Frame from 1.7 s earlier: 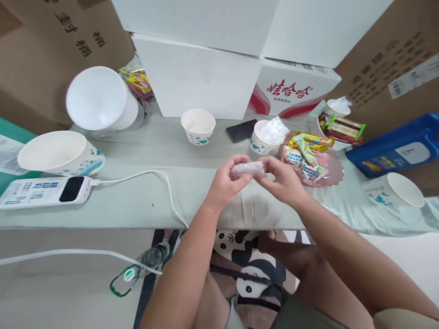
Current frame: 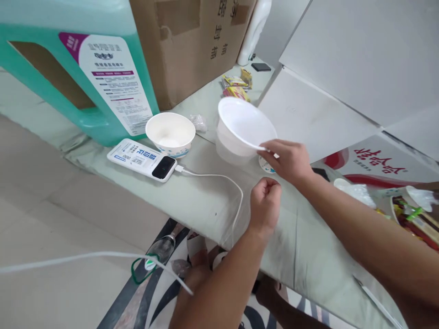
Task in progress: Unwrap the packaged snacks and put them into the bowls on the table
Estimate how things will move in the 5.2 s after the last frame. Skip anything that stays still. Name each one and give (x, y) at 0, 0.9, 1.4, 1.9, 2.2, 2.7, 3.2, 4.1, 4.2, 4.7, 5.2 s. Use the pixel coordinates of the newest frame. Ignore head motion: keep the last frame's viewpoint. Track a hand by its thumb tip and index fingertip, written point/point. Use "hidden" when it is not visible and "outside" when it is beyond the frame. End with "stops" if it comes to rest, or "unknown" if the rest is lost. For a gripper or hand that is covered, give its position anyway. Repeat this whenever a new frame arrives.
white plastic bowl: (244, 131) (251, 136) stops
pink and yellow snack packets: (235, 93) (235, 93) (225, 89) (230, 98) (233, 104) (237, 114) (334, 219) (300, 216) (304, 220) (303, 221) (313, 229)
brown wrapped snack pack: hidden (226, 113) (227, 84) (223, 99) (214, 107) (215, 91) (397, 224) (379, 264) (373, 256) (371, 248) (371, 248)
white utility knife: (377, 303) (377, 303) (377, 303) (377, 303) (377, 303) (377, 303) (377, 303) (377, 303) (377, 303) (370, 288) (405, 298)
left hand: (279, 186)/(278, 191) (270, 176)/(266, 184) (167, 123)/(177, 123) (194, 120)/(210, 113) (208, 127)/(223, 124) (208, 131)/(219, 129) (264, 141)/(272, 145) (353, 223)/(318, 208) (355, 226)/(319, 210) (329, 224)/(311, 208) (334, 237)/(325, 218)
right hand: (260, 148)/(256, 150) (221, 112)/(230, 108) (221, 101)/(231, 82) (218, 110)/(231, 96) (214, 123)/(217, 96) (212, 106)/(218, 81) (406, 241)/(319, 212) (353, 269)/(358, 235) (351, 265)/(354, 233) (385, 299)/(378, 285) (394, 300)/(381, 293)

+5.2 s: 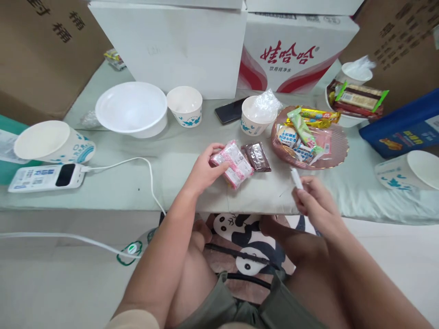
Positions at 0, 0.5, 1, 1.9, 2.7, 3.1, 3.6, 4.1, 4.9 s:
pink and yellow snack packets: (233, 164) (234, 166) (232, 166) (236, 174) (240, 175) (239, 175) (243, 181) (242, 177) (240, 182)
white utility knife: (298, 182) (240, 165) (254, 184) (306, 189) stops
left hand: (231, 164)/(226, 150) (229, 164)/(231, 156) (223, 160)/(225, 153) (218, 166)/(217, 170) (204, 164)/(204, 153) (214, 167)/(216, 168) (219, 175)/(217, 171) (221, 168)/(223, 166) (231, 166)/(235, 169)
right hand: (287, 188)/(286, 188) (244, 172)/(248, 170) (260, 187)/(260, 186) (250, 181)/(237, 174) (281, 184)/(274, 180) (268, 181)/(266, 182) (263, 180)/(263, 172) (262, 176)/(264, 180) (253, 189)/(251, 186)

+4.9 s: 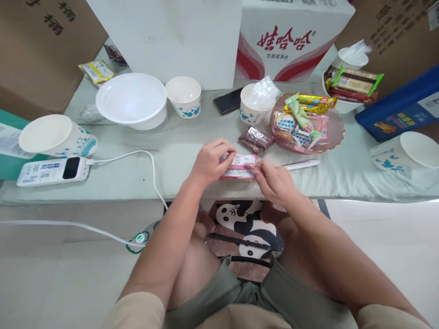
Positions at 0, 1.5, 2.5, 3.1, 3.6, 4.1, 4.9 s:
pink and yellow snack packets: (241, 166) (237, 159) (233, 163) (235, 161) (291, 149) (308, 112) (307, 121)
clear plastic wrap sheet: (241, 168) (237, 162) (218, 189) (219, 183) (234, 183) (248, 179) (239, 188)
left hand: (232, 151)/(235, 154) (220, 166)/(220, 168) (214, 165)/(212, 167) (207, 150)/(208, 154) (213, 147)/(212, 150) (224, 140)/(223, 145) (227, 141)/(221, 150)
right hand: (253, 172)/(251, 171) (244, 170)/(258, 141) (241, 177)/(233, 170) (232, 178)/(231, 151) (311, 141)/(311, 124) (316, 107)/(331, 80) (269, 164)/(269, 151)

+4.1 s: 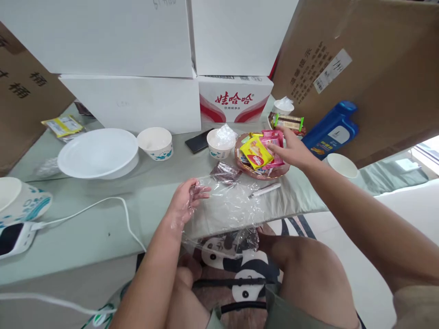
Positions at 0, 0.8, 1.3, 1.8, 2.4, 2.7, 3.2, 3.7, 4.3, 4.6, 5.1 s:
clear plastic wrap sheet: (223, 215) (214, 228) (214, 221) (222, 220) (216, 213) (218, 208) (215, 225) (223, 228) (232, 237) (220, 225) (221, 240)
left hand: (197, 182)/(196, 186) (197, 185)/(194, 193) (196, 186)/(196, 185) (193, 204)/(194, 198) (180, 186)/(179, 192) (171, 184)/(169, 188) (183, 193)/(183, 188) (207, 205)/(204, 201) (215, 210)/(208, 205) (206, 213)/(201, 205) (199, 194)/(192, 198)
right hand: (265, 147)/(271, 128) (237, 200)/(237, 187) (242, 196)/(244, 204) (255, 197)/(262, 209) (254, 192)/(257, 200) (265, 183)/(264, 181) (255, 188)/(257, 184) (227, 204)/(218, 204) (227, 206)/(225, 208) (232, 191)/(234, 194) (234, 202)/(236, 187)

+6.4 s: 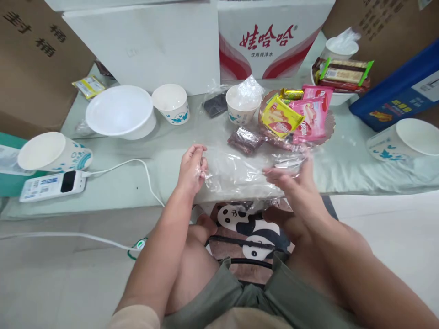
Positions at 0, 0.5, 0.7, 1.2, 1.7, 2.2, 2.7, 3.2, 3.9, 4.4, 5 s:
clear plastic wrap sheet: (247, 164) (259, 175) (245, 178) (240, 184) (239, 193) (234, 176) (227, 184) (222, 193) (212, 188) (225, 179) (218, 182)
left hand: (205, 145)/(204, 151) (205, 164)/(206, 166) (207, 168)/(206, 164) (222, 173)/(223, 174) (217, 200)/(223, 182) (197, 158)/(197, 154) (204, 145)/(198, 147) (204, 152)/(197, 150) (192, 145)/(190, 152) (184, 136)/(186, 145) (177, 143)/(169, 137)

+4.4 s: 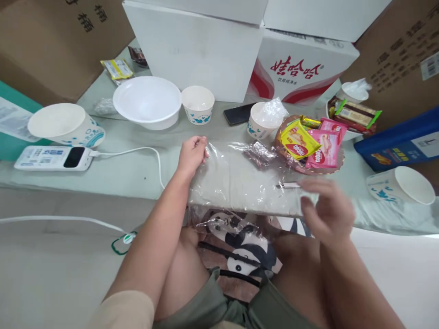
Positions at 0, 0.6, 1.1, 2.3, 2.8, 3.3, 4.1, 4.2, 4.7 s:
clear plastic wrap sheet: (237, 187) (229, 189) (258, 189) (244, 194) (235, 195) (241, 194) (261, 207) (265, 209) (250, 192)
left hand: (207, 138)/(207, 147) (201, 143)/(194, 136) (226, 197)/(231, 201) (201, 181)/(200, 190) (198, 182)/(196, 195) (202, 185)/(194, 193) (234, 186)/(240, 178) (253, 205)/(257, 185) (258, 186)/(251, 180)
right hand: (298, 197)/(291, 185) (264, 206)/(261, 207) (290, 198)/(285, 207) (287, 207)/(285, 215) (272, 190)/(272, 188) (283, 192)/(291, 175) (269, 194)/(268, 197) (269, 190)/(265, 193) (263, 188)/(260, 178)

